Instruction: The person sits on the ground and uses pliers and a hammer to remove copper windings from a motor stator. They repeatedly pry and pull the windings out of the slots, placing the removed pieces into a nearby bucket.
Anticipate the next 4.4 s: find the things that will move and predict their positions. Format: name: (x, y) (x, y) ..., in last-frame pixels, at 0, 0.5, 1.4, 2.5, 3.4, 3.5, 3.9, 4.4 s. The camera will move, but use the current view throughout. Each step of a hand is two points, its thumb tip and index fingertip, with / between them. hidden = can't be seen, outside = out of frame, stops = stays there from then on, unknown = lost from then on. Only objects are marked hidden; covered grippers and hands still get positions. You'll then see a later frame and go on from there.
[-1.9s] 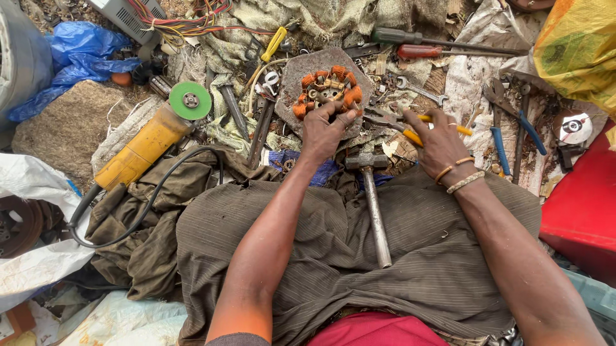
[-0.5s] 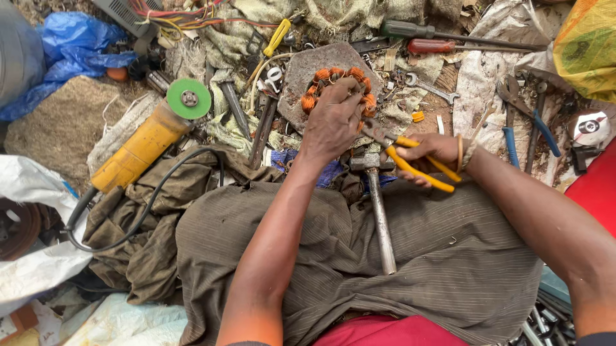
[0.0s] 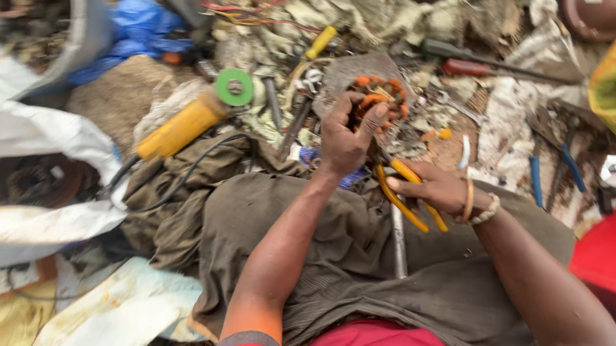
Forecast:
yellow-handled pliers: (395, 178) (435, 163) (449, 146) (420, 159) (397, 172) (411, 165) (441, 142) (438, 154)
motor stator with copper windings: (378, 102) (378, 102) (369, 119) (368, 108) (371, 109) (371, 109) (371, 109) (361, 115)
copper winding bundle: hidden hidden (374, 140) (395, 110) hidden hidden hidden hidden
left hand: (385, 107)/(377, 101) outside (378, 103)/(373, 97) (377, 107)/(372, 98) (155, 46)/(186, 54) (65, 31)/(58, 33) (357, 111)/(348, 72) (380, 104)/(374, 100)
right hand: (389, 183)/(387, 184) (434, 170)/(419, 163) (449, 159)/(440, 129) (416, 155)/(413, 167) (403, 186)/(393, 167) (412, 174)/(402, 163) (435, 141)/(426, 142) (444, 160)/(426, 134)

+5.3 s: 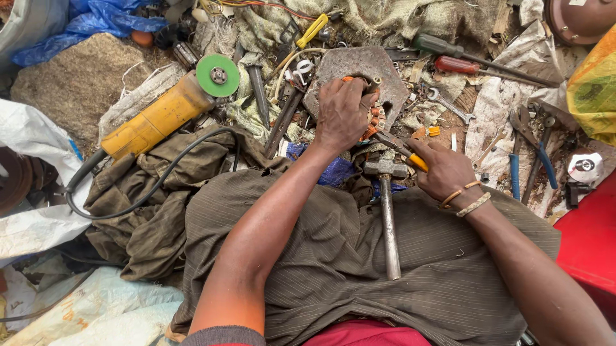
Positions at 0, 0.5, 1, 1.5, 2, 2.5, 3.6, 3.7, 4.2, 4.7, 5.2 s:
yellow-handled pliers: (412, 156) (411, 151) (417, 149) (417, 136) (381, 175) (423, 150) (409, 149) (410, 147) (404, 171) (399, 170) (430, 147)
copper winding bundle: hidden (367, 132) (374, 128) (389, 103) hidden hidden hidden hidden hidden hidden hidden
copper winding bundle: hidden hidden hidden hidden hidden hidden (379, 114) (379, 115) (361, 132) hidden hidden
left hand: (375, 93)/(364, 95) (372, 97)/(367, 92) (374, 95)/(371, 92) (373, 105)/(366, 93) (369, 119)/(367, 133) (379, 115)/(374, 89) (375, 102)/(364, 101) (374, 102)/(364, 100) (380, 126)/(371, 118) unknown
right hand: (422, 168)/(410, 140) (411, 156)/(418, 140) (416, 149)/(416, 135) (401, 145)/(406, 150) (374, 183)/(372, 163) (430, 158)/(412, 132) (392, 153)/(404, 162) (394, 151)/(402, 159) (390, 180)/(396, 187) (399, 178)/(387, 170) (429, 143)/(422, 135)

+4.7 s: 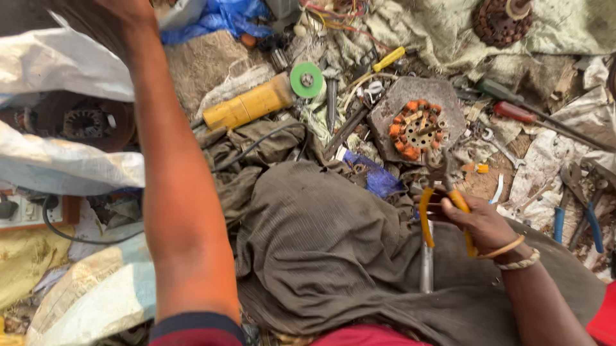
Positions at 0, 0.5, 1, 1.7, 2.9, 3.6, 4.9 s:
yellow-handled pliers: (444, 197) (477, 184) (487, 176) (484, 169) (427, 203) (470, 180) (480, 173)
copper winding bundle: hidden hidden hidden (425, 154) (414, 145) hidden hidden
right hand: (444, 204)/(430, 196) (477, 179)/(469, 172) (486, 192)/(484, 160) (486, 174)/(471, 148) (417, 197)/(413, 207) (470, 180)/(452, 179) (484, 171)/(467, 153)

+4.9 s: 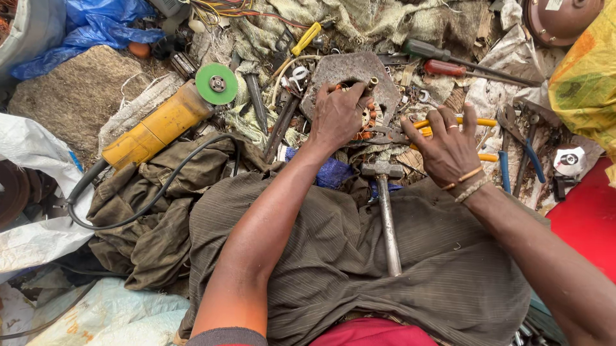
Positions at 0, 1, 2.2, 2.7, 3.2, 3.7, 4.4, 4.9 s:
yellow-handled pliers: (424, 137) (394, 168) (427, 140) (394, 107) (418, 126) (438, 141) (434, 142) (428, 142)
left hand: (367, 97)/(365, 93) (361, 101)/(359, 92) (371, 92)/(362, 94) (372, 93)/(365, 94) (371, 87)/(365, 91) (373, 85)/(364, 90) (372, 85)/(364, 87) (369, 89)/(362, 90)
right hand: (427, 135)/(407, 121) (385, 172)/(387, 180) (411, 145)/(421, 139) (385, 131)/(395, 132) (411, 139)/(413, 122) (450, 160)/(425, 122) (441, 153)/(418, 119) (416, 144)/(428, 141)

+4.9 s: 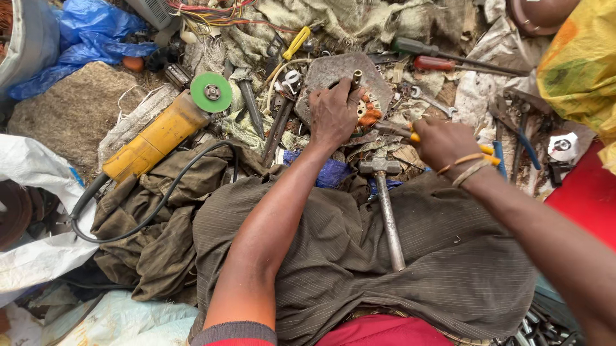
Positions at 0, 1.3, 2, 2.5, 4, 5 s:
yellow-handled pliers: (422, 137) (397, 145) (398, 143) (398, 140) (406, 144) (414, 141)
motor stator with copper windings: (351, 106) (340, 109) (339, 111) (340, 106) (354, 117) (346, 107)
copper winding bundle: (370, 117) (356, 129) (353, 133) (361, 123) hidden hidden
copper winding bundle: hidden hidden hidden hidden (362, 134) (366, 117)
left hand: (361, 89)/(353, 90) (353, 107)/(348, 97) (349, 109)/(346, 97) (360, 136)/(366, 113) (355, 94)/(350, 104) (386, 136)/(379, 108)
right hand: (410, 139)/(422, 136) (392, 162)/(410, 158) (402, 153)/(412, 151) (413, 150)/(401, 129) (406, 167)/(420, 158) (435, 150)/(415, 130)

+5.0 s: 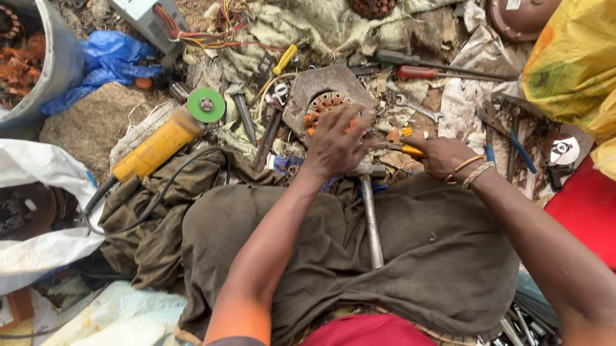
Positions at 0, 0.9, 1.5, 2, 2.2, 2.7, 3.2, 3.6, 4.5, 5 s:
yellow-handled pliers: (404, 147) (409, 133) (399, 134) (390, 146) (378, 158) (387, 163) (391, 153) (393, 165) (406, 167) (337, 202)
motor stator with copper windings: (332, 116) (326, 113) (332, 125) (332, 124) (332, 124) (326, 128) (328, 128) (331, 124) (327, 117) (327, 117)
copper winding bundle: hidden hidden hidden hidden (343, 138) (347, 144) (353, 145) (363, 137) (380, 123) (291, 156)
left hand: (371, 142)/(363, 116) (356, 129)/(360, 112) (344, 116)/(349, 120) (361, 116)/(355, 114) (357, 92)/(345, 100) (352, 95)/(344, 116) (351, 93)/(344, 112) (347, 96)/(346, 113) (344, 113)/(335, 104) (289, 137)/(287, 150)
right hand: (425, 156)/(405, 137) (428, 151)/(412, 117) (411, 143)/(391, 119) (382, 158)/(395, 146) (376, 172)/(384, 167) (383, 180)/(384, 178) (392, 163)/(389, 146) (380, 179)/(391, 176) (395, 186)/(399, 186) (337, 214)/(324, 212)

